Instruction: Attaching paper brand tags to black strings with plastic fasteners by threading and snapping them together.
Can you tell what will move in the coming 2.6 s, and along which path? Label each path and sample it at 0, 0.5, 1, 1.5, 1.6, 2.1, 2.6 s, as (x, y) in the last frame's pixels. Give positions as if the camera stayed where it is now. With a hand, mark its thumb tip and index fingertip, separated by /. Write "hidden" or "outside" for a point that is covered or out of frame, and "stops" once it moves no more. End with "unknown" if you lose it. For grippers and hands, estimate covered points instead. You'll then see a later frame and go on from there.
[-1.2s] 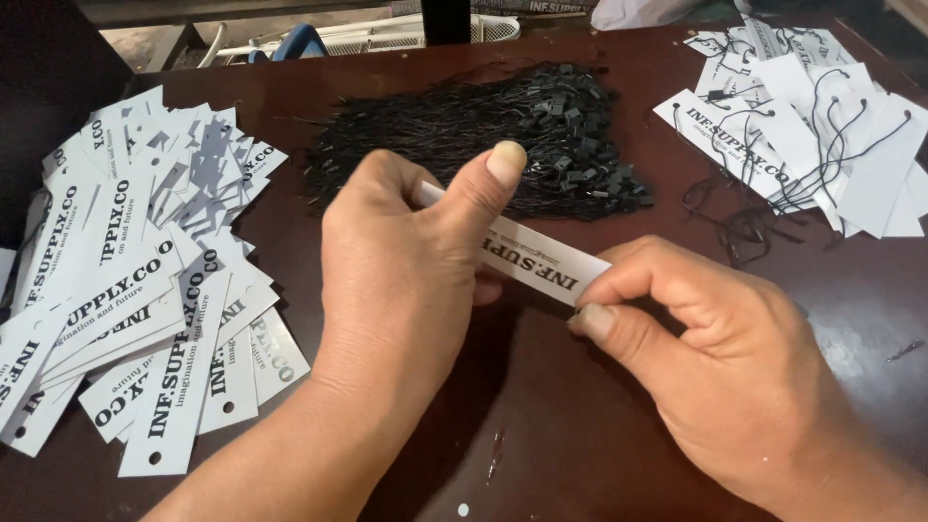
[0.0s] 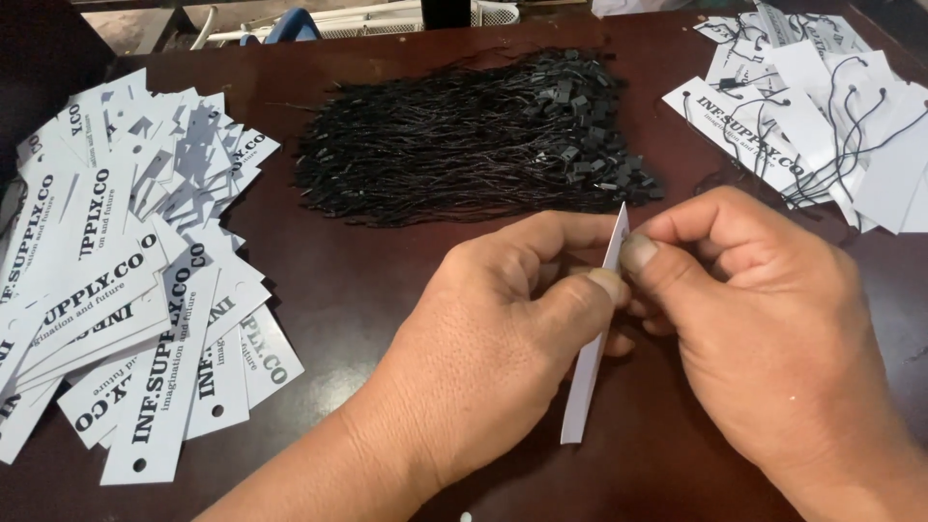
white paper brand tag: (596, 331) (627, 371) (628, 349) (610, 348) (605, 351) (571, 391) (594, 333)
black string with plastic fastener: hidden hidden hidden (574, 231) (564, 232) (545, 216) (545, 253)
left hand: (609, 283)/(656, 249) (603, 274)/(610, 288) (564, 235)/(546, 274) (417, 162)/(434, 192) (413, 161)/(431, 194) (508, 199)/(506, 213) (403, 142)/(395, 173)
right hand: (639, 247)/(631, 265) (630, 270)/(613, 278) (626, 292)/(590, 282) (678, 249)/(664, 254) (610, 315)/(632, 264) (577, 387)/(577, 225) (598, 340)/(580, 280)

